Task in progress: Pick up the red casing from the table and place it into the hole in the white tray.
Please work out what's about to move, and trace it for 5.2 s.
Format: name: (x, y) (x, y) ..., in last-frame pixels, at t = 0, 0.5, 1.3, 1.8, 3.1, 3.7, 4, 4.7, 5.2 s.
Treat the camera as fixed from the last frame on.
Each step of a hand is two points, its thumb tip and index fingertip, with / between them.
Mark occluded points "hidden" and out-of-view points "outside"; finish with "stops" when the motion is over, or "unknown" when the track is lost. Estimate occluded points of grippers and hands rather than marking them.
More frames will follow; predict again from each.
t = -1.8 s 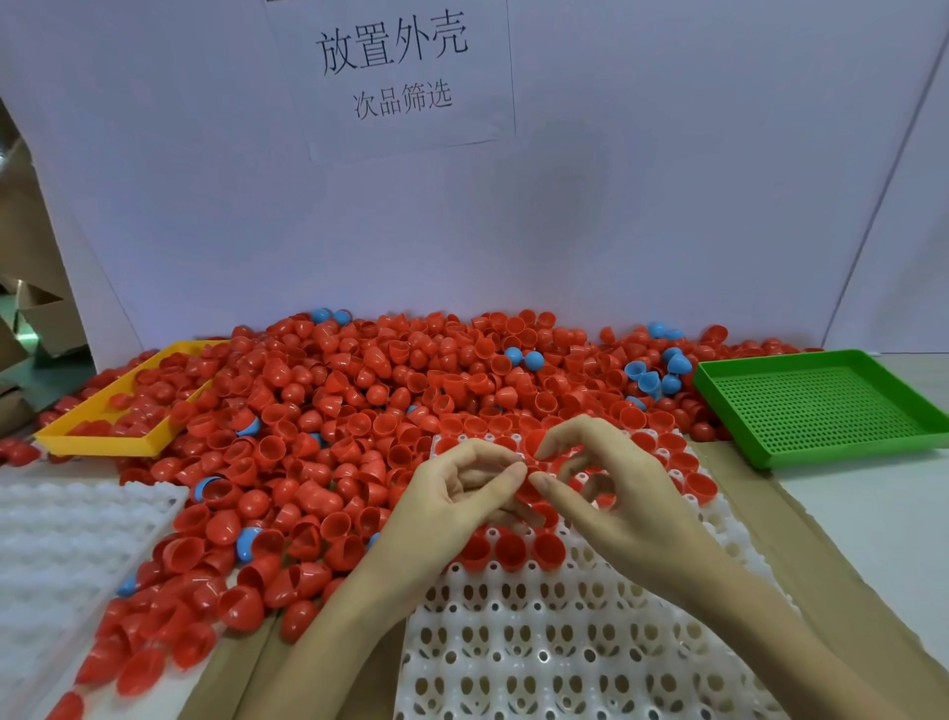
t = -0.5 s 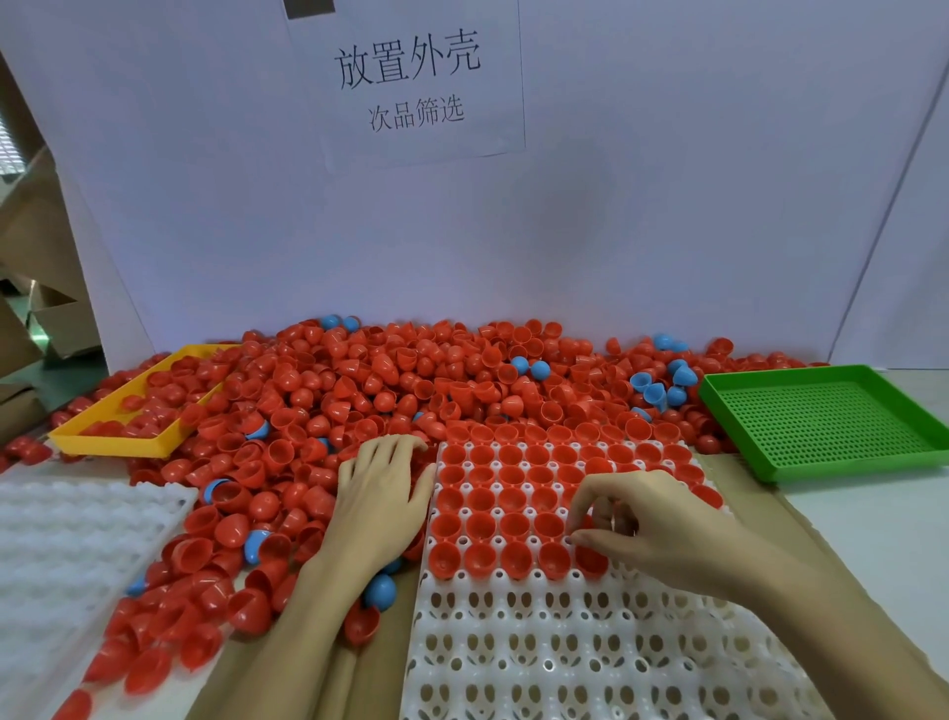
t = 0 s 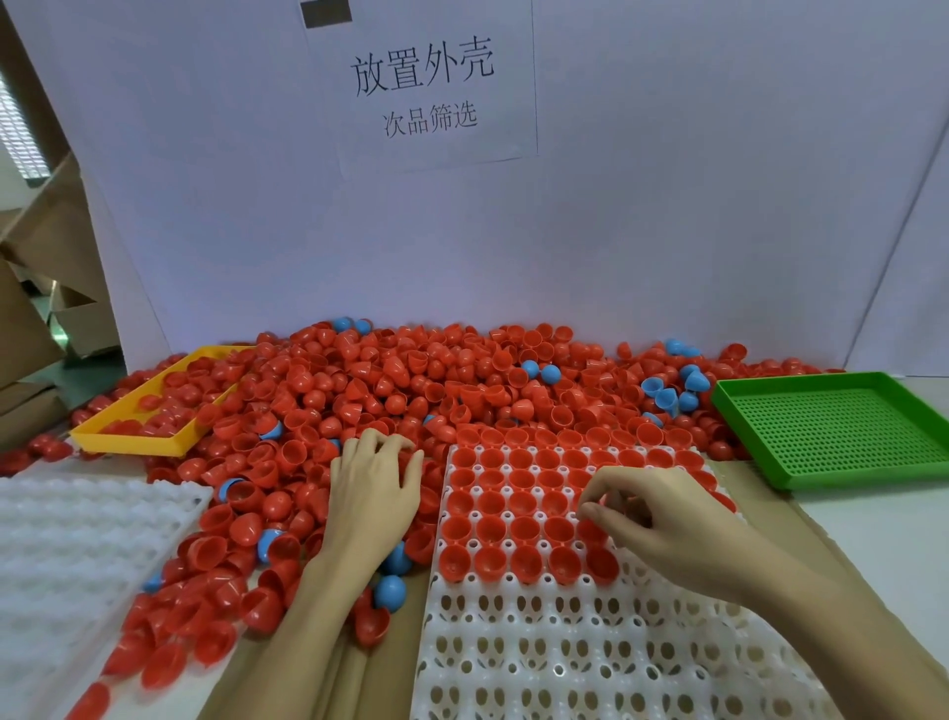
red plastic casing: hidden hidden hidden hidden (523, 461) (557, 488) (556, 493) (638, 545) (629, 548)
red plastic casing: hidden hidden hidden hidden (542, 435) (577, 457) (575, 467) (618, 510) hidden
left hand: (415, 453)/(410, 447) (420, 416)/(406, 417) (417, 417)/(411, 396) (495, 435)/(493, 409) (510, 441)/(540, 478) (556, 483)/(556, 468) (564, 492)/(558, 475) (449, 436)/(459, 447) (430, 454)/(424, 436)
right hand: (585, 507)/(579, 518) (584, 507)/(581, 520) (583, 507)/(578, 519) (584, 502)/(577, 508) (565, 488)/(564, 410) (573, 472)/(571, 437) (567, 491)/(567, 476) (632, 532)/(627, 524) (621, 520)/(628, 528)

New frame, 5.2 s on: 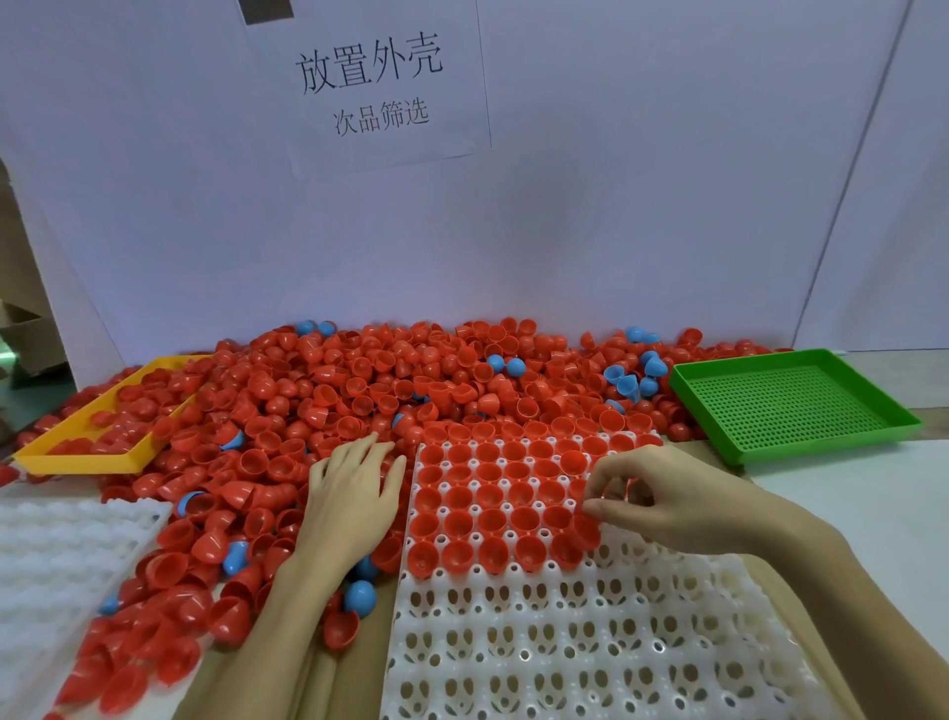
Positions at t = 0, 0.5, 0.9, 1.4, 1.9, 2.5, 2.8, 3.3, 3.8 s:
red plastic casing: (587, 531) (574, 525) (578, 528) (588, 533) (598, 548) stops
red plastic casing: hidden hidden hidden hidden hidden (491, 488) (497, 497) (497, 458) hidden
red plastic casing: hidden hidden hidden hidden hidden (511, 461) (523, 470) (539, 461) hidden
left hand: (397, 454)/(391, 436) (397, 456)/(376, 428) (390, 439)/(367, 430) (386, 440)/(351, 437) (382, 431)/(352, 413) (522, 496)/(517, 447) (531, 513)/(506, 428) (516, 480)/(484, 418) (385, 427)/(361, 418)
right hand: (582, 505)/(589, 512) (563, 522)/(600, 523) (577, 521)/(600, 522) (588, 528)/(582, 523) (585, 488)/(567, 504) (530, 490)/(519, 430) (524, 497)/(504, 445) (526, 484)/(536, 453) (547, 447)/(532, 453)

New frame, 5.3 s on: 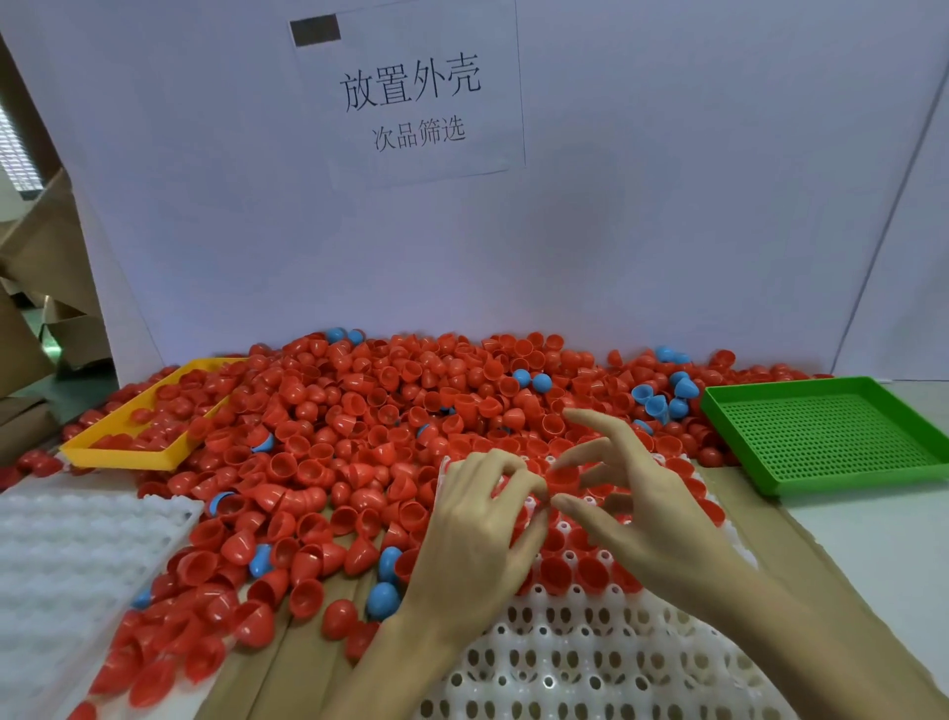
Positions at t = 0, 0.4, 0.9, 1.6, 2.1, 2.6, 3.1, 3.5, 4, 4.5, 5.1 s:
red plastic casing: (564, 475) (556, 478) (534, 475) (557, 509) (602, 505) (655, 540) hidden hidden hidden hidden hidden
red plastic casing: hidden (518, 486) (518, 494) (519, 505) (587, 517) (668, 575) stops
red plastic casing: hidden hidden hidden hidden hidden hidden hidden hidden (538, 413) (517, 468) (527, 472)
red plastic casing: hidden hidden hidden hidden hidden hidden hidden hidden (555, 445) (578, 451) (573, 467)
left hand: (547, 505)/(540, 496) (536, 497)/(511, 460) (509, 467)/(521, 481) (506, 467)/(539, 499) (479, 449)/(524, 477) (453, 444)/(489, 482) (485, 420)/(480, 401) (470, 418)/(473, 393) (554, 449)/(542, 417) (518, 457)/(517, 451) (550, 488)/(536, 450)
right hand: (550, 502)/(562, 409) (558, 504)/(549, 421) (547, 513)/(534, 457) (563, 492)/(543, 456) (602, 504)/(584, 495) (649, 543)/(644, 539) (617, 506)/(624, 520) (619, 501)/(617, 510) (587, 483)/(586, 416) (583, 481)/(584, 467) (557, 520)/(542, 460)

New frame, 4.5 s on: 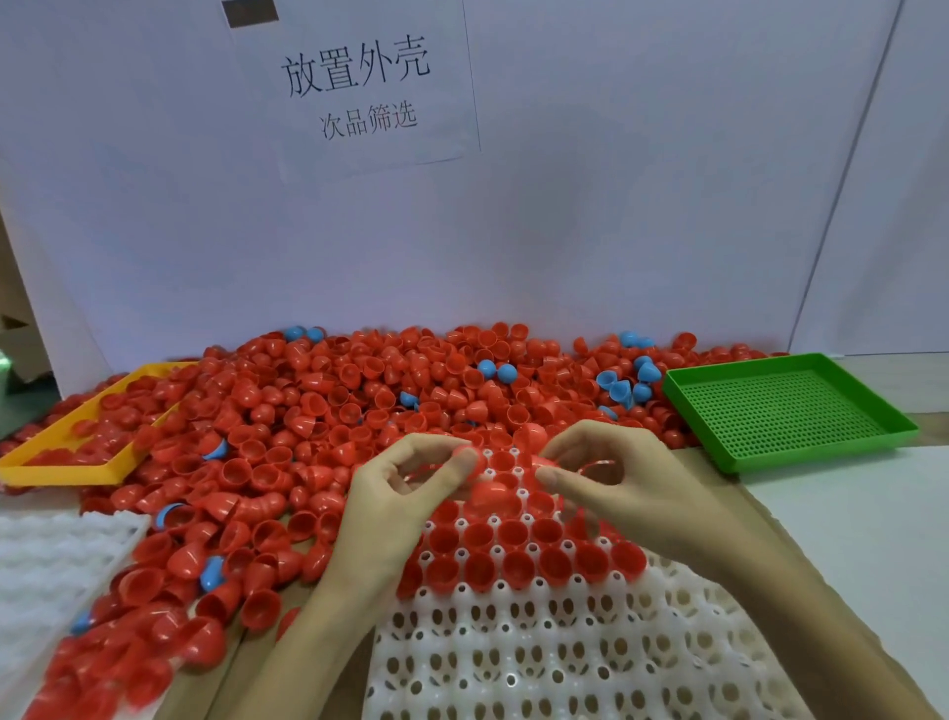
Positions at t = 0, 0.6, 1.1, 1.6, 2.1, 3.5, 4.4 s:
red plastic casing: (470, 462) (481, 465) (490, 468) (481, 470) (496, 485) (625, 513) (666, 558)
red plastic casing: (534, 441) (529, 457) (525, 471) (509, 475) (531, 471) (606, 495) (651, 524)
left hand: (471, 450)/(472, 444) (504, 480)/(490, 442) (498, 489)/(481, 452) (489, 475)/(478, 456) (506, 478)/(494, 445) (496, 500)/(490, 474) (392, 459)/(384, 450)
right hand: (538, 471)/(541, 457) (512, 512)/(496, 452) (527, 497)/(529, 480) (521, 483)/(518, 447) (522, 471)/(514, 467) (620, 504)/(613, 502) (609, 495)/(608, 500)

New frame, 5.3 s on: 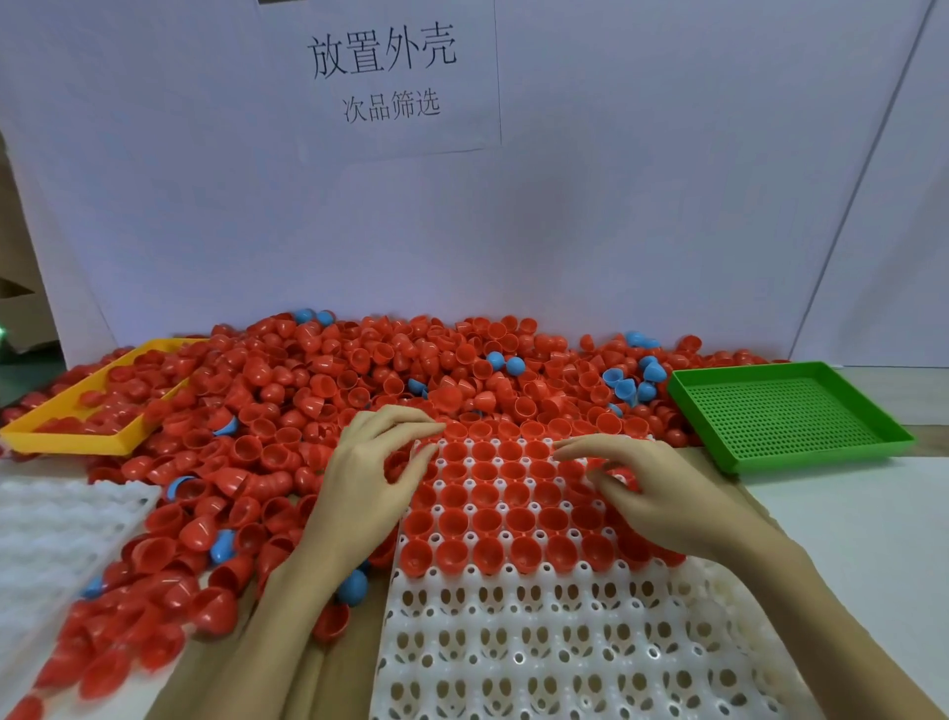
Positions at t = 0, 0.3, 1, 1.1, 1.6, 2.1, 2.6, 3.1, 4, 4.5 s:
red plastic casing: hidden hidden (497, 452) (497, 451) (486, 467) (501, 455) (519, 476) (705, 521) (704, 546) (704, 546)
red plastic casing: hidden (541, 454) (537, 463) (537, 462) (508, 436) (577, 462) (636, 485) (688, 505) hidden hidden
left hand: (431, 450)/(442, 428) (509, 488)/(519, 474) (510, 474)/(485, 408) (510, 473)/(486, 411) (468, 442)/(500, 429) (477, 435)/(510, 444) (506, 456)/(523, 456) (430, 423)/(464, 449) (407, 421)/(426, 432) (403, 426)/(410, 433)
right hand: (590, 469)/(552, 447) (544, 485)/(528, 406) (532, 492)/(518, 448) (531, 492)/(519, 444) (541, 472)/(522, 427) (525, 478)/(528, 460) (555, 493)/(535, 484) (694, 513)/(693, 509) (600, 452)/(619, 461) (555, 398)/(518, 376)

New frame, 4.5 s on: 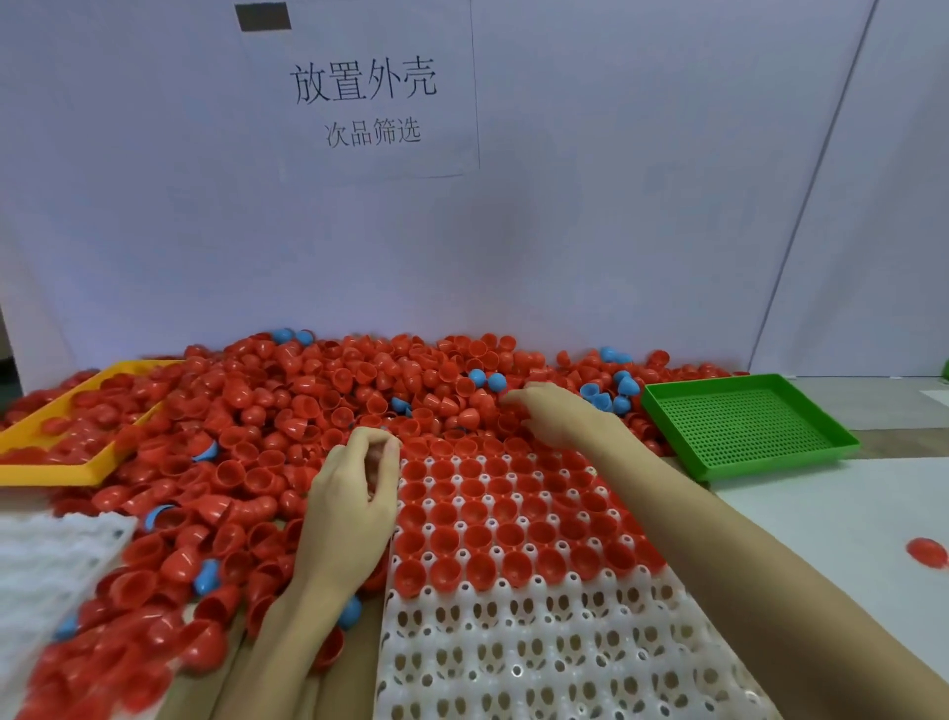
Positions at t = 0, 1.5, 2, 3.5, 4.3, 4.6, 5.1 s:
red plastic casing: hidden (437, 452) (487, 469) (495, 493) (480, 505) (474, 510) (408, 624)
red plastic casing: hidden (490, 381) (524, 473) (505, 476) (506, 484) (473, 518) (407, 586)
left hand: (395, 446)/(401, 453) (424, 451)/(445, 442) (484, 477)/(492, 446) (497, 501)/(509, 488) (405, 463)/(397, 462) (396, 469)/(404, 471) (390, 470)/(403, 466)
right hand: (537, 413)/(500, 393) (529, 390)/(536, 356) (509, 497)/(507, 460) (501, 512)/(512, 503) (512, 482)/(499, 467) (480, 497)/(468, 488) (408, 585)/(399, 577)

